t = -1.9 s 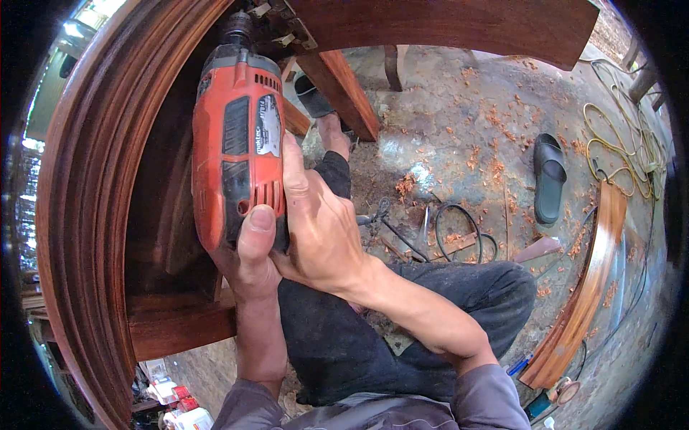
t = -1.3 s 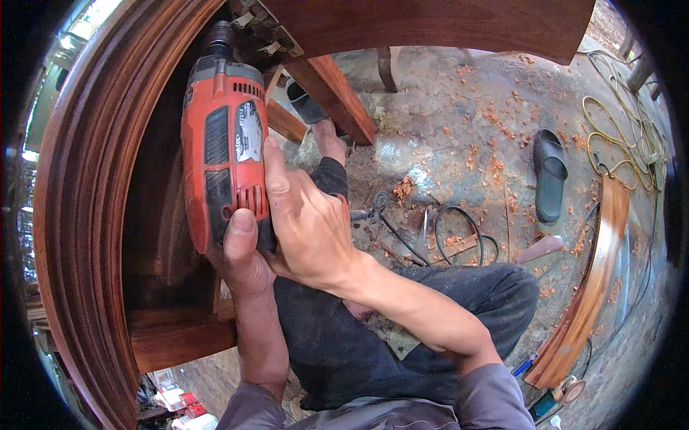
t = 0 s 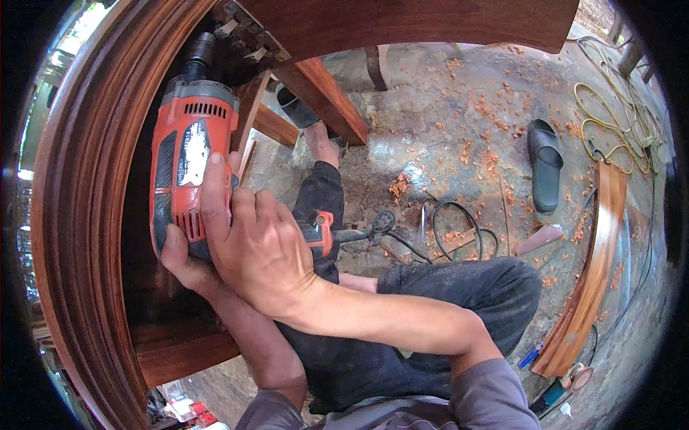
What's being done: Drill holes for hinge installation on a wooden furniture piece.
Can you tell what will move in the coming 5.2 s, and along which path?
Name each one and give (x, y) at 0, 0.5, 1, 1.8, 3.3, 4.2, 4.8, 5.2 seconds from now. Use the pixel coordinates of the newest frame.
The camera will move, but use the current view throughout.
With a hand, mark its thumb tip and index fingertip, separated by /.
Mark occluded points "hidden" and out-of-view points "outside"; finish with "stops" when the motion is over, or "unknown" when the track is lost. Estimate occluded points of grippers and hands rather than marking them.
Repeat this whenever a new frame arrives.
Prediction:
orange corded electric drill: (194, 161) (192, 160) (326, 227) (422, 338) (493, 360) (496, 363) (497, 349) (493, 351)
long steel driver bit: (201, 132) (201, 132) (201, 132) (201, 132) (201, 132) (217, 108) (280, 200) (365, 227)
short steel bit: hidden hidden hidden (309, 232) hidden hidden (166, 193) (166, 193)
left hand: (159, 232)/(212, 159) (158, 231)/(208, 159) (193, 286)/(213, 196) (308, 230)/(323, 239) (453, 249)/(454, 260) (215, 121)/(208, 118) (289, 227)/(309, 223) (367, 250)/(371, 226)
right hand: (220, 221)/(227, 154) (222, 217)/(230, 151) (330, 329)/(336, 265) (437, 399)/(426, 365) (464, 411)/(473, 379) (470, 421)/(469, 383) (473, 405)/(476, 366) (469, 406)/(474, 368)

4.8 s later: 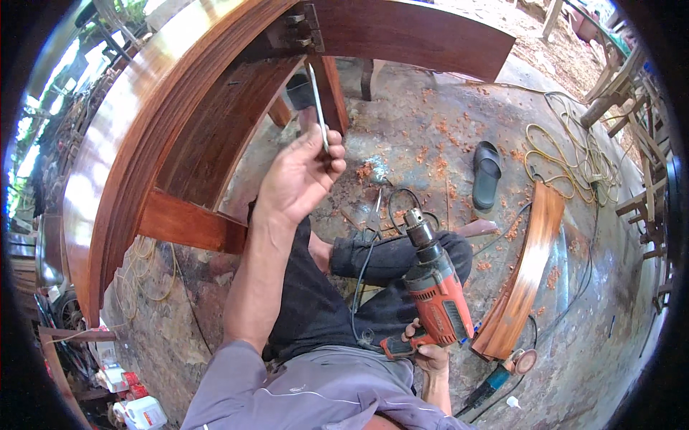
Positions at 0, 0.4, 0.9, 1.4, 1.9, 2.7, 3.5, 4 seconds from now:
orange corded electric drill: (438, 298) (435, 298) (428, 297) (428, 298) (432, 301) (416, 295) (401, 293) (402, 291)
long steel driver bit: (319, 107) (353, 146) (347, 153) (352, 185) (356, 184) (338, 162) (319, 170) (327, 174)
left hand: (312, 129)/(325, 131) (350, 164)/(354, 153) (346, 170)/(351, 161) (347, 183)/(357, 170) (335, 166)/(350, 172) (338, 175)/(363, 191) (320, 185)/(352, 198) (324, 183)/(355, 177)
right hand: (421, 352)/(420, 317) (417, 350)/(419, 316) (414, 351)/(414, 316) (413, 352)/(412, 319) (418, 355)/(415, 322) (400, 349)/(404, 312) (391, 348)/(391, 320) (400, 350)/(397, 315)

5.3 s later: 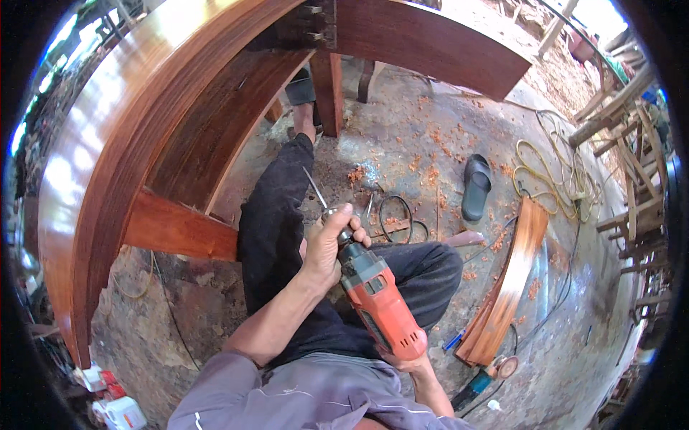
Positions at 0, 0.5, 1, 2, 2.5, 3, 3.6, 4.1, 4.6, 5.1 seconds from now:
orange corded electric drill: (380, 303) (359, 312) (351, 232) (296, 117) (290, 119) (294, 118) (255, 112) (255, 107) (259, 105) (249, 111)
long steel driver bit: (315, 189) (316, 188) (332, 78) (325, 13) (321, 12) (325, 15) (307, 15) (310, 14) (312, 14) (302, 12)
left hand: (346, 205)/(351, 214) (350, 220)/(345, 230) (362, 282)/(315, 177) (259, 100)/(298, 83) unknown
right hand: (374, 358)/(389, 312) (358, 360)/(377, 309) (343, 309)/(373, 245) (309, 184)/(343, 115) (304, 180)/(338, 116) (305, 180)/(338, 118) (266, 174)/(293, 126) (259, 174)/(292, 123) (265, 170)/(297, 121) (263, 169)/(290, 122)

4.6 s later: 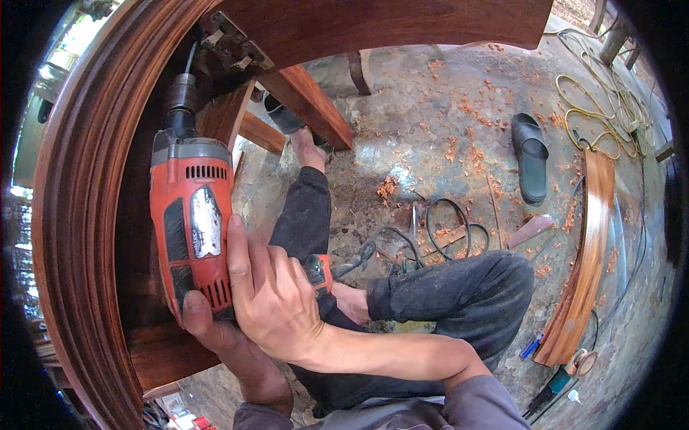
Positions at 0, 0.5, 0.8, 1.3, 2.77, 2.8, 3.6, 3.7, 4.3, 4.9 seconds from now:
orange corded electric drill: (194, 215) (196, 217) (199, 217) (186, 217) (199, 183) (196, 186) (187, 184) (188, 185) (216, 182) (218, 140)
long steel driver bit: (191, 58) (188, 60) (187, 61) (184, 64) hidden hidden hidden hidden hidden (186, 42)
polished wooden cabinet table with hinged door: (113, 183) (113, 183) (113, 183) (113, 183) (113, 183) (113, 183) (113, 183) (150, 258) (128, 258) (150, 180)
left hand: (174, 296)/(193, 229) (180, 289)/(197, 225) (201, 286)/(190, 224) (165, 285)/(191, 225) (210, 367)/(191, 337) (204, 371)/(190, 346) (265, 322)/(261, 312) (250, 308)/(247, 298) (213, 338)/(171, 350) (212, 268)/(157, 288)
right hand: (245, 278)/(246, 213) (246, 271)/(243, 213) (240, 270)/(245, 213) (229, 272)/(229, 215) (244, 253)/(240, 186) (241, 251)/(237, 184) (231, 246)/(243, 177) (229, 244)/(242, 175) (270, 245)/(261, 168) (262, 215)/(260, 132)

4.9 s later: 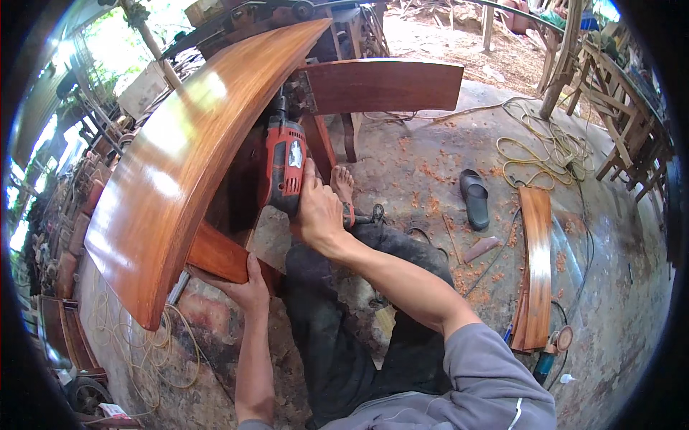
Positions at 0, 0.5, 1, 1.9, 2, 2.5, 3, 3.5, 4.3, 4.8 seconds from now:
orange corded electric drill: (284, 159) (280, 146) (271, 148) (271, 142) (276, 142) (256, 153) (256, 151) (255, 153) (259, 155) (254, 161)
long steel driver bit: (282, 91) hidden hidden (289, 75) (292, 77) (284, 81) (285, 81) (282, 82) stops
polished wooden cabinet table with hinged door: (221, 172) (219, 163) (209, 163) (226, 124) stops
left hand: (249, 255)/(189, 266) (248, 238)/(192, 247) (242, 229)/(187, 238) (251, 155)/(257, 150) (258, 156)/(266, 146) (237, 171)/(243, 167) (233, 169)/(247, 163) (235, 170)/(240, 164) (251, 171)/(251, 161) (240, 184)/(241, 174)
right hand: (299, 217)/(315, 159) (294, 199)/(313, 144) (274, 193)/(300, 145) (291, 198)/(300, 146) (292, 193)/(302, 149) (275, 196)/(285, 162) stops

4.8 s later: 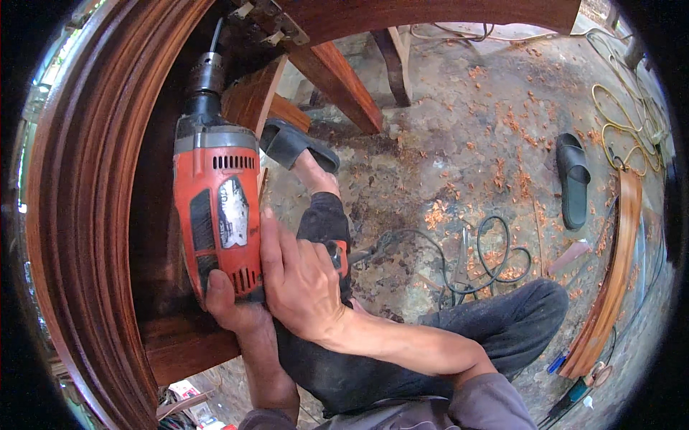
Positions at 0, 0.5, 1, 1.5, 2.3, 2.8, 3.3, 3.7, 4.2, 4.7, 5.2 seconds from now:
orange corded electric drill: (219, 210) (216, 208) (221, 211) (221, 211) (216, 210) (220, 214) (239, 219) (400, 271) (469, 319) (479, 316) (500, 334)
long steel driver bit: (216, 35) (215, 36) (215, 38) (214, 40) (208, 43) (209, 42) (204, 42) (256, 43) (378, 138) (386, 140) (443, 200)
left hand: (205, 275)/(213, 223) (198, 273)/(215, 223) (204, 274)/(222, 224) (204, 275)/(220, 215) (190, 274)/(230, 206) (195, 279)/(228, 210) (232, 294)/(232, 219) (213, 213)/(258, 170) (341, 111)/(368, 113) (237, 4)/(232, 10) (242, 2)/(243, 10)
right hand: (273, 262)/(273, 204) (273, 264)/(270, 207) (277, 264)/(274, 209) (280, 265)/(275, 211) (269, 270)/(264, 218) (275, 276)/(267, 225) (293, 274)/(292, 223) (391, 356)/(403, 308) (444, 380)/(438, 374) (455, 384)/(456, 371) (466, 398)/(482, 372)

